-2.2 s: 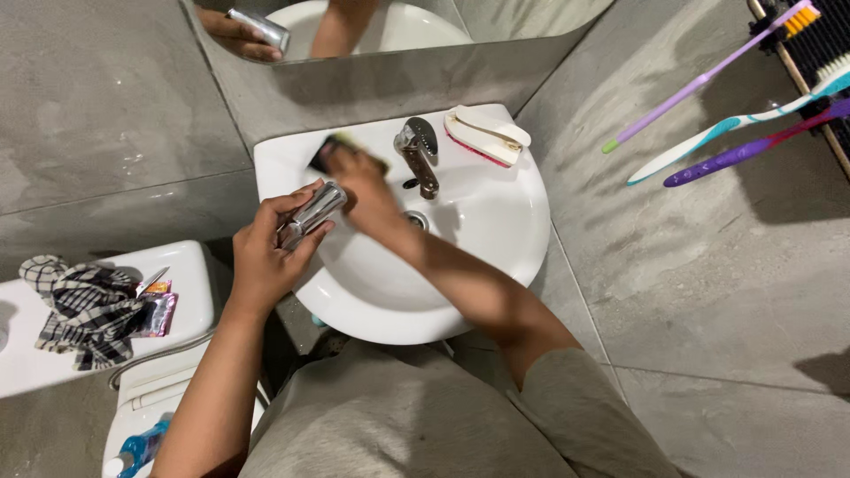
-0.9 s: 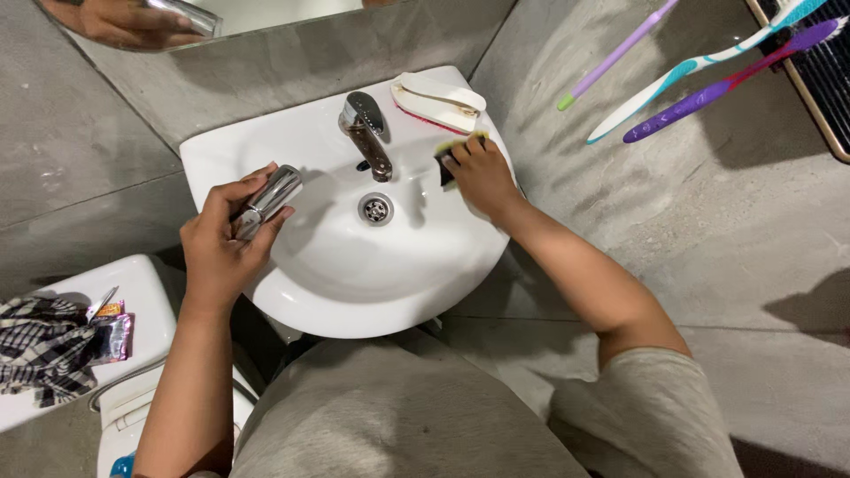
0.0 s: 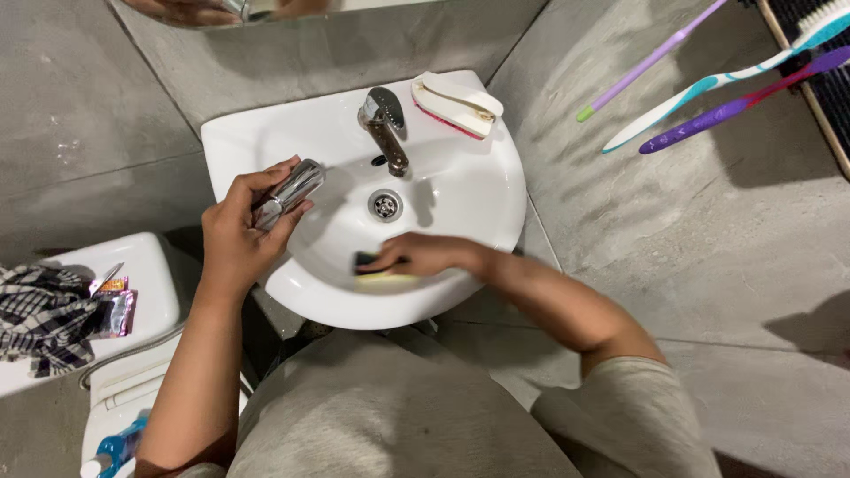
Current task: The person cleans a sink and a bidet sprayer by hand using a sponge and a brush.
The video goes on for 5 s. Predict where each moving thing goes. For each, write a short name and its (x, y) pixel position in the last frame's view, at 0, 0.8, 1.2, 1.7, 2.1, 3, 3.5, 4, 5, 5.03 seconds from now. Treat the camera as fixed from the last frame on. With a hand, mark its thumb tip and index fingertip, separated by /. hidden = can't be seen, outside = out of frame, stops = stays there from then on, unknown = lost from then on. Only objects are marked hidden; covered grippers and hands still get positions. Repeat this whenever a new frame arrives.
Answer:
chrome bidet sprayer: (290, 194) (291, 201) (295, 195) (294, 191) (294, 188) (315, 200) (297, 198) (261, 190) (292, 199) (290, 201)
yellow and black sponge: (379, 268) (374, 200) (341, 269) (487, 153) (512, 210) (480, 174) (446, 192) stops
white scrub brush with red bristles: (456, 105) (456, 105) (456, 105) (456, 105) (456, 105) (456, 105) (448, 103) (473, 111) (302, 143) (306, 145)
left hand: (308, 200)/(285, 176) (310, 212)/(287, 189) (316, 208)/(293, 182) (312, 200)/(287, 175) (313, 195)/(290, 170) (325, 212)/(312, 185) (313, 211)/(292, 185) (287, 196)/(255, 174) (302, 215)/(283, 187) (303, 215)/(284, 187)
right hand: (390, 272)/(362, 268) (378, 199)/(374, 194) (358, 271)/(337, 261) (500, 183)/(482, 171) (519, 231)/(515, 223) (480, 196)/(471, 182) (458, 122)/(475, 104) (494, 109)/(492, 98) (327, 144)/(344, 108) (340, 143)/(354, 107)

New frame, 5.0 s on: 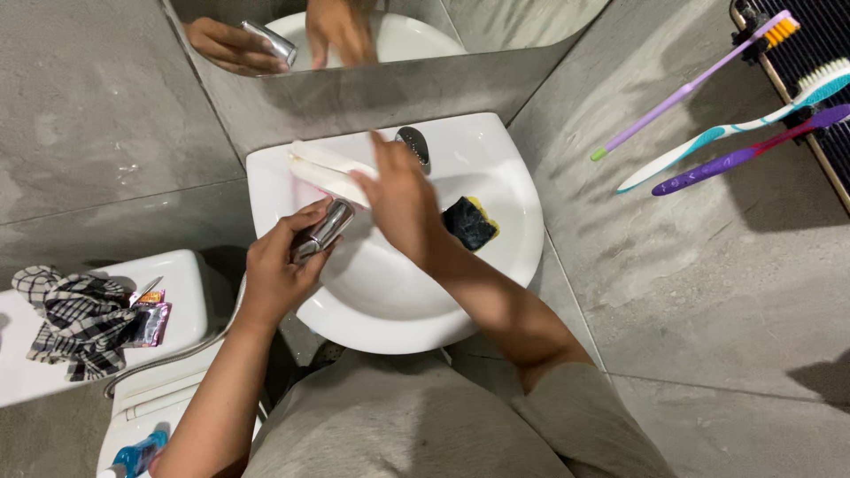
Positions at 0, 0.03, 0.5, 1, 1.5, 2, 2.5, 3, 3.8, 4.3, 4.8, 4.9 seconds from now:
chrome bidet sprayer: (325, 228) (324, 230) (333, 232) (332, 231) (330, 229) (329, 233) (333, 234) (335, 238) (292, 260) (187, 389) (186, 405) (183, 402)
yellow and black sponge: (469, 223) (469, 223) (461, 213) (514, 158) (433, 129) (481, 123) (474, 127) (451, 145) (411, 242) (123, 278) (203, 253) (202, 255)
left hand: (333, 243)/(318, 217) (335, 243)/(320, 217) (340, 245)/(328, 221) (340, 244)/(326, 222) (335, 243)/(325, 221) (337, 243)/(323, 220) (343, 244)/(327, 221) (340, 250)/(332, 225) (308, 271)/(282, 252) (210, 382)/(173, 387) (208, 403)/(181, 400) (203, 401)/(177, 396)
right hand: (360, 177)/(378, 145) (374, 177)/(388, 145) (464, 236)/(457, 227) (519, 169)/(529, 167) (450, 165)/(440, 148) (486, 142)/(477, 122) (486, 142)/(473, 125) (461, 166)/(456, 151) (436, 246)/(413, 232) (138, 266)/(132, 261) (200, 248)/(197, 251) (201, 255)/(207, 252)

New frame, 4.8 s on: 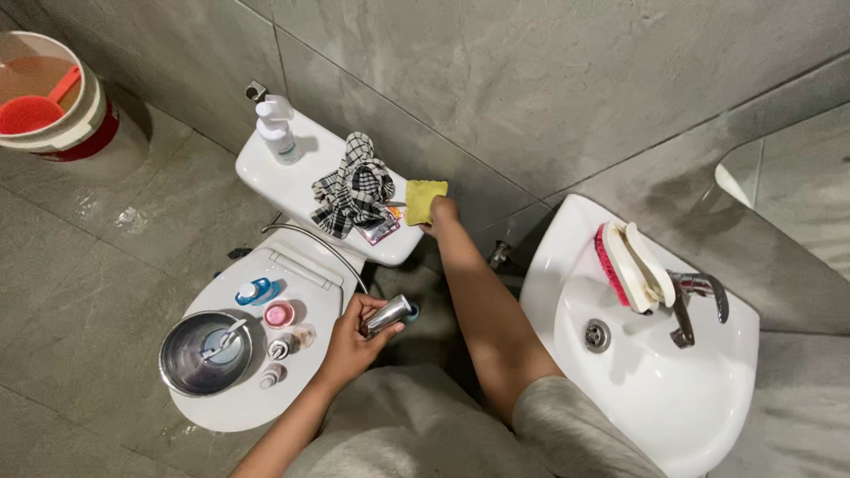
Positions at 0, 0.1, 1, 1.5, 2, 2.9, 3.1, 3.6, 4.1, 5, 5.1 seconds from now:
chrome bidet sprayer: (386, 315) (387, 311) (660, 300) (646, 299) (549, 297) (376, 301) (359, 306) (447, 261) (672, 300) (717, 306) (709, 297)
white scrub brush with red bristles: (634, 267) (634, 267) (634, 267) (634, 267) (619, 274) (401, 198) (385, 195) (400, 212) stops
left hand: (401, 328)/(386, 308) (399, 324)/(386, 303) (647, 317)/(651, 285) (632, 314)/(638, 285) (551, 314)/(544, 288) (389, 309)/(373, 295) (374, 315)/(360, 303) (453, 281)/(440, 255) (660, 316)/(662, 283) (702, 321)/(704, 290) (695, 311)/(699, 281)
right hand: (429, 197)/(422, 196) (426, 202)/(426, 202) (666, 320)/(662, 295) (647, 310)/(654, 300) (643, 283)/(655, 263) (394, 198)/(419, 204) (376, 196)/(400, 200) (502, 199)/(483, 196) (701, 314)/(682, 279) (711, 325)/(701, 301) (716, 324)/(707, 300)

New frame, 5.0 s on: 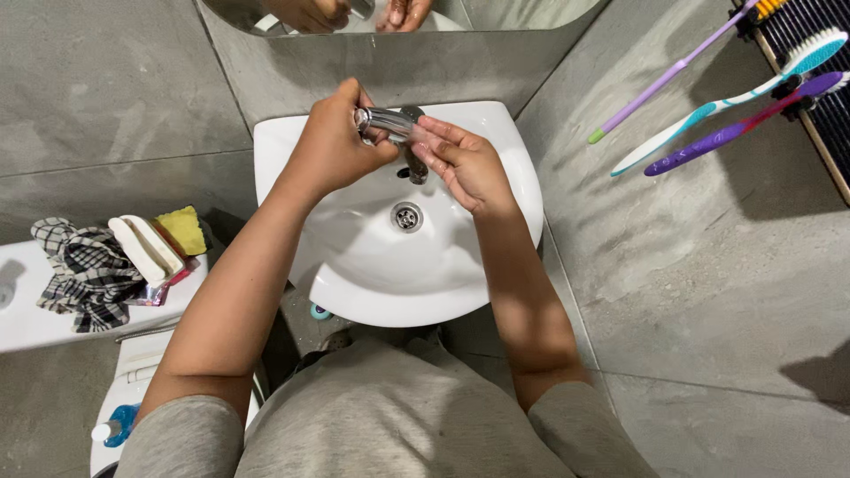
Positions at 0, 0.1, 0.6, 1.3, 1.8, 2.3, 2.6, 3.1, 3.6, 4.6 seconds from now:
chrome bidet sprayer: (386, 122) (376, 120) (378, 105) (365, 110) (366, 117) (392, 138) (395, 122) (393, 110) (347, 86) (334, 106)
left hand: (391, 143)/(366, 118) (381, 139)/(355, 114) (382, 122)/(356, 94) (373, 130)/(347, 101) (367, 139)/(350, 117) (391, 160)/(370, 131) (402, 150)/(380, 116) (402, 130)/(377, 105) (362, 108)/(333, 82) (343, 133)/(317, 103)
right hand: (436, 137)/(421, 124) (438, 133)/(423, 119) (456, 116)/(444, 97) (479, 137)/(459, 134) (474, 144)/(452, 141) (468, 144)/(447, 137) (456, 137)/(441, 124) (451, 131)/(435, 114) (454, 138)/(437, 121) (489, 135)/(467, 122)

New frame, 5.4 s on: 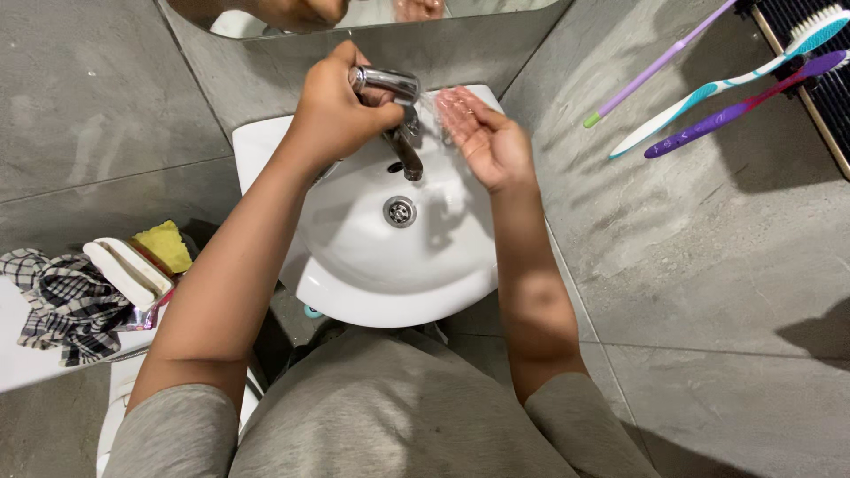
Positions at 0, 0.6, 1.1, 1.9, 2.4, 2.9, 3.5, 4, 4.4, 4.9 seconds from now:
chrome bidet sprayer: (385, 84) (378, 78) (379, 78) (392, 98) (401, 103) (414, 118) (405, 106) (408, 117) (423, 134) (444, 158)
left hand: (396, 108)/(369, 81) (392, 98)/(362, 76) (392, 99)/(363, 77) (402, 120)/(375, 93) (409, 126)/(386, 101) (418, 138)/(399, 112) (412, 128)/(388, 105) (414, 137)/(392, 111) (426, 157)/(410, 131) (442, 182)/(428, 151)
right hand: (477, 106)/(456, 93) (466, 124)/(454, 105) (449, 127)/(461, 103) (425, 147)/(420, 131) (453, 116)/(447, 106) (462, 161)/(464, 116) (416, 163)/(413, 131) (411, 177)/(410, 141) (473, 171)/(484, 124) (473, 170)/(461, 167)

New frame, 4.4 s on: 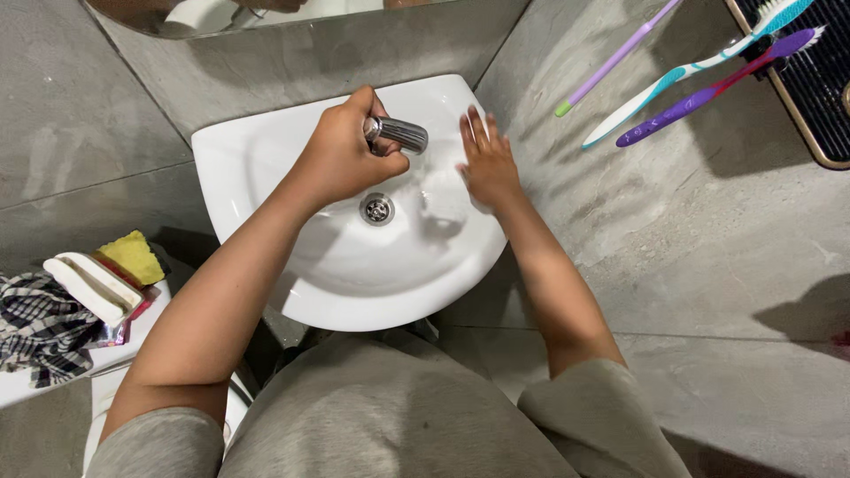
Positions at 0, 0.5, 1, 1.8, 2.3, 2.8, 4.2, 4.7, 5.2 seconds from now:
chrome bidet sprayer: (396, 133) (419, 157) (416, 160) (420, 169) (424, 170) (411, 156) (268, 101) (310, 122) (293, 119)
left hand: (400, 157)/(381, 131) (419, 182)/(402, 151) (420, 187)/(403, 157) (423, 196)/(405, 166) (426, 194)/(409, 167) (416, 176)/(395, 152) (284, 122)/(253, 99) (325, 149)/(294, 120) (312, 151)/(284, 120)
right hand: (455, 165)/(464, 117) (455, 165)/(443, 162) (472, 220)/(467, 194) (440, 179)/(422, 176) (455, 166)/(440, 160) (460, 169)/(445, 157) (440, 145)/(420, 140) (423, 131)/(394, 126) (449, 151)/(423, 150)

